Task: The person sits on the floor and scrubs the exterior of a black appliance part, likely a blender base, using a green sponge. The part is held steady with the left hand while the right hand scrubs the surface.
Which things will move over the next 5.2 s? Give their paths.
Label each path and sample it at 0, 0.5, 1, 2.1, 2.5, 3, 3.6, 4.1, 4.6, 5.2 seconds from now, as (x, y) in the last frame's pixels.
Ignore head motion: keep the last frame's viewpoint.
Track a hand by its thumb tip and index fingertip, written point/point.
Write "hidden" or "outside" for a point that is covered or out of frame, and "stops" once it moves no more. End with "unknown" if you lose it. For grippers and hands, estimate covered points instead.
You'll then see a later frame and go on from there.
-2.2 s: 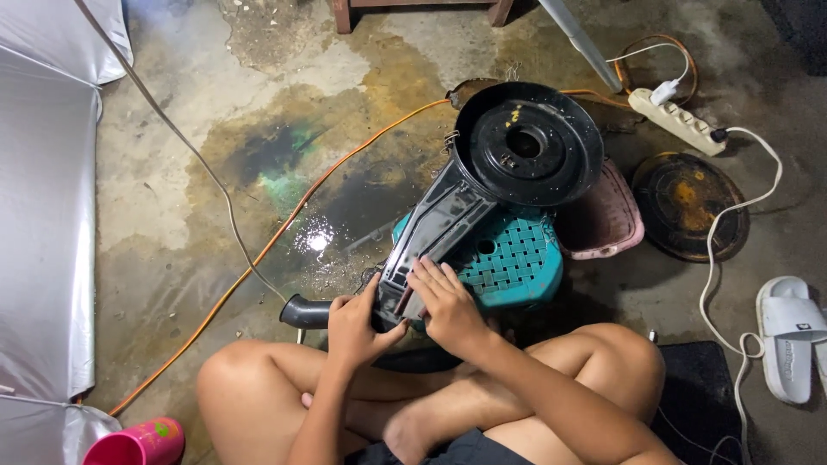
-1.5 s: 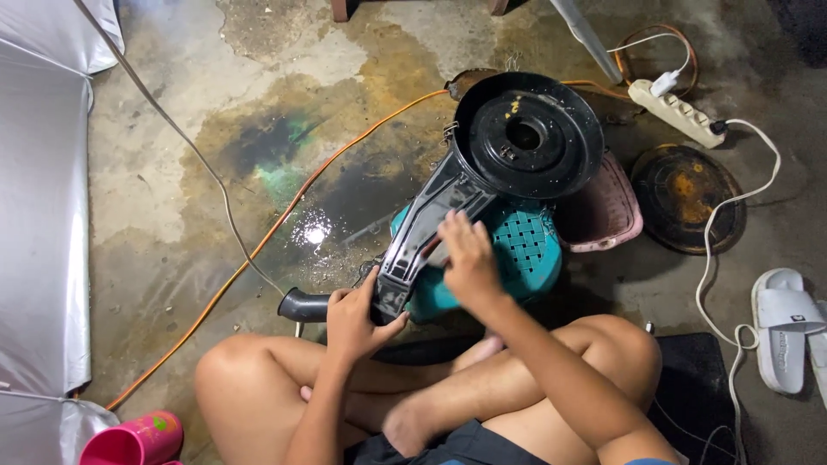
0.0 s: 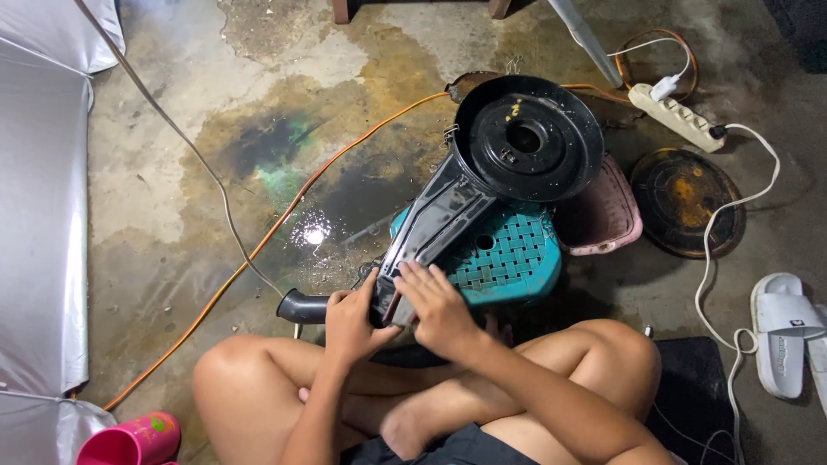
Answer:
small red and grey scrubbing pad: (398, 307) (411, 287) (429, 259) (409, 288) (403, 296) (428, 268) (396, 308) (426, 279) (448, 250) (409, 292)
left hand: (400, 328)/(375, 269) (408, 320)/(377, 268) (407, 325)/(377, 267) (391, 337)/(376, 270) (393, 334)/(366, 272) (395, 349)/(367, 283) (397, 333)/(370, 281) stops
right hand: (425, 312)/(394, 281) (433, 285)/(407, 264) (449, 267)/(432, 235) (418, 310)/(405, 262) (390, 331)/(390, 264) (414, 280)/(426, 226) (384, 358)/(391, 283) (409, 301)/(421, 246) (432, 256)/(452, 228) (392, 298)/(405, 265)

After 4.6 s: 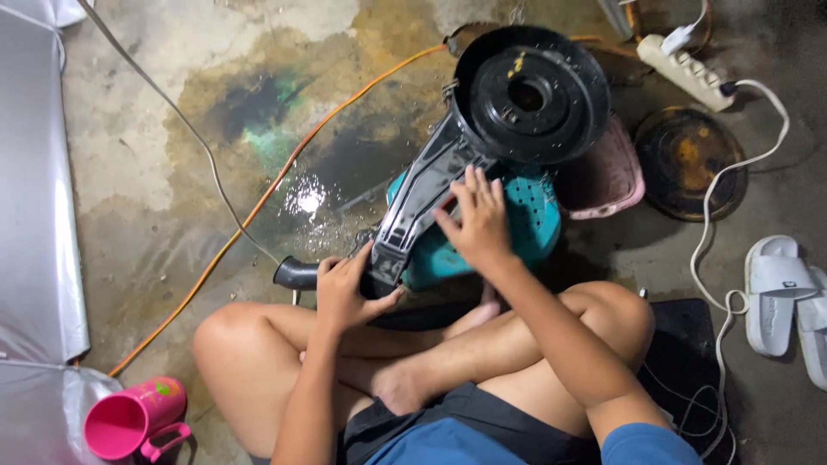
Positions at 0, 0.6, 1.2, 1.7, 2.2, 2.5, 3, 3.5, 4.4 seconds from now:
small red and grey scrubbing pad: (450, 208) (410, 252) (422, 228) (428, 225) (412, 252) (423, 231) (407, 254) (439, 204) (413, 241)
left hand: (399, 293)/(370, 242) (400, 290)/(368, 240) (402, 291)/(370, 238) (128, 366)/(113, 341) (367, 255)/(339, 211) (404, 291)/(376, 232) (406, 291)/(374, 228) (403, 286)/(373, 228) (401, 283)/(374, 225)
right hand: (433, 214)/(453, 184) (394, 258)/(405, 224) (407, 232)/(423, 201) (413, 232)/(424, 201) (392, 256)/(404, 223) (405, 236)/(421, 207) (389, 266)/(403, 233) (423, 211)/(444, 184) (397, 247)/(409, 217)

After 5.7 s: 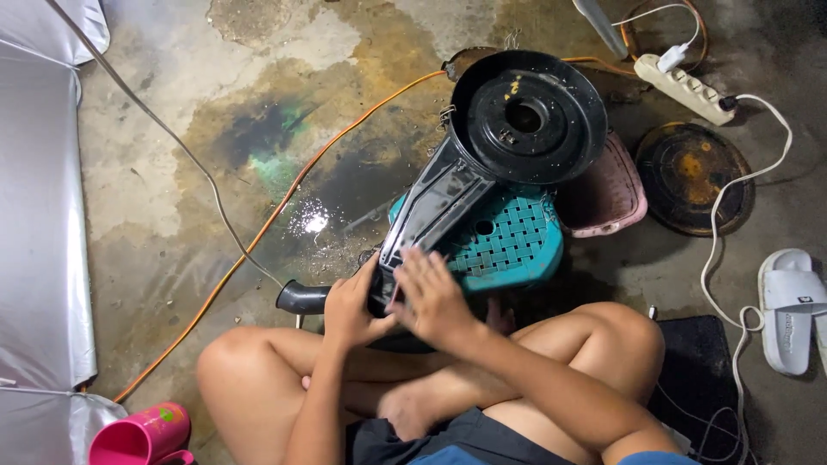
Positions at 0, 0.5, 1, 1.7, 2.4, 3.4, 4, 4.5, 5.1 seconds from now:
small red and grey scrubbing pad: (395, 297) (406, 283) (446, 234) (408, 284) (410, 283) (444, 241) (406, 290) (417, 270) (432, 254)
right hand: (383, 308)/(394, 270) (393, 285)/(407, 250) (429, 237)/(447, 209) (394, 295)/(407, 260) (395, 292)/(409, 258) (426, 244)/(444, 217) (392, 299)/(405, 262) (402, 277)/(414, 241) (417, 255)/(433, 226)

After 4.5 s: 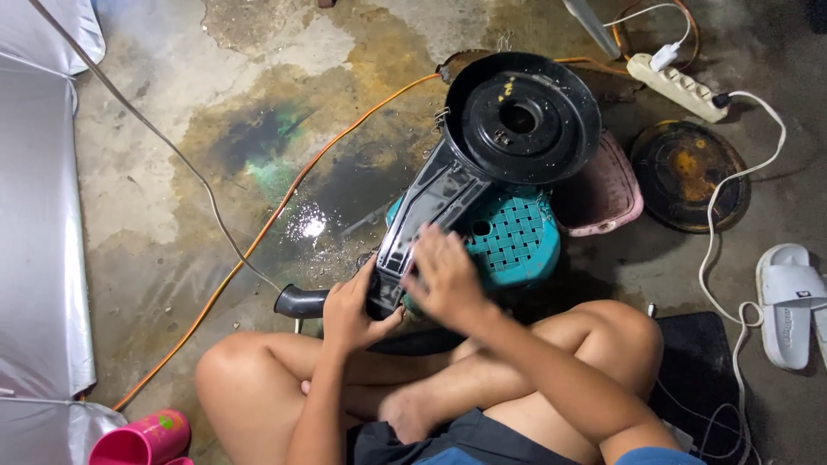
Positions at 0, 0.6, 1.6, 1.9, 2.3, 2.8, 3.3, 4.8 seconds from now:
small red and grey scrubbing pad: (413, 273) (428, 257) (424, 269) (424, 272) (421, 268) (434, 249) (417, 275) (435, 251)
right hand: (398, 279)/(410, 244) (413, 257)/(429, 229) (406, 283)/(420, 241) (438, 278)/(423, 247) (443, 267)/(419, 246) (451, 245)/(435, 226) (435, 274)/(415, 250) (446, 250)/(434, 229)

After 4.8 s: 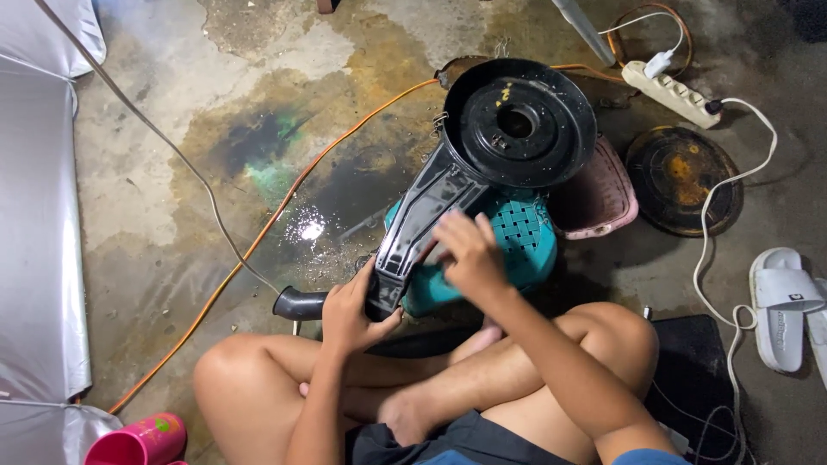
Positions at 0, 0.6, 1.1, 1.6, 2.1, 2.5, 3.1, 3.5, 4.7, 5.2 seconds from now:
small red and grey scrubbing pad: (433, 252) (410, 288) (439, 245) (439, 245) (426, 268) (431, 256) (418, 275) (422, 273) (439, 265) (466, 223)
right hand: (445, 251)/(432, 230) (419, 281)/(406, 266) (451, 238)/(438, 225) (453, 238)/(436, 225) (439, 268)/(423, 248) (444, 248)/(427, 237) (435, 260)/(419, 245) (433, 265)/(415, 250) (449, 257)/(431, 246) (478, 218)/(461, 205)

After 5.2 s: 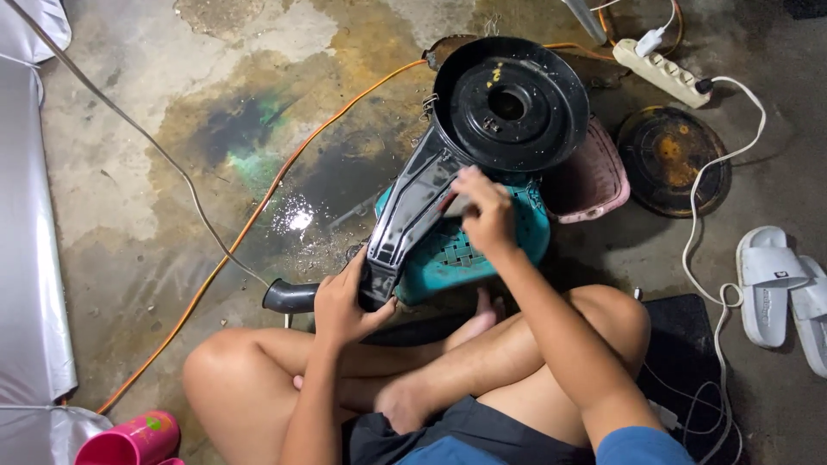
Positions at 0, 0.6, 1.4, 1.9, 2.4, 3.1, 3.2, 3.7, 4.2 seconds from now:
small red and grey scrubbing pad: (454, 204) (412, 264) (414, 259) (448, 202) (439, 206) (452, 195) (433, 223) (437, 229) (453, 198)
right hand: (466, 199)/(449, 185) (421, 253)/(401, 241) (427, 250)/(405, 235) (462, 202)/(447, 182) (456, 208)/(439, 188) (469, 197)/(453, 179) (447, 220)/(430, 201) (449, 227)/(433, 209) (466, 204)/(455, 183)

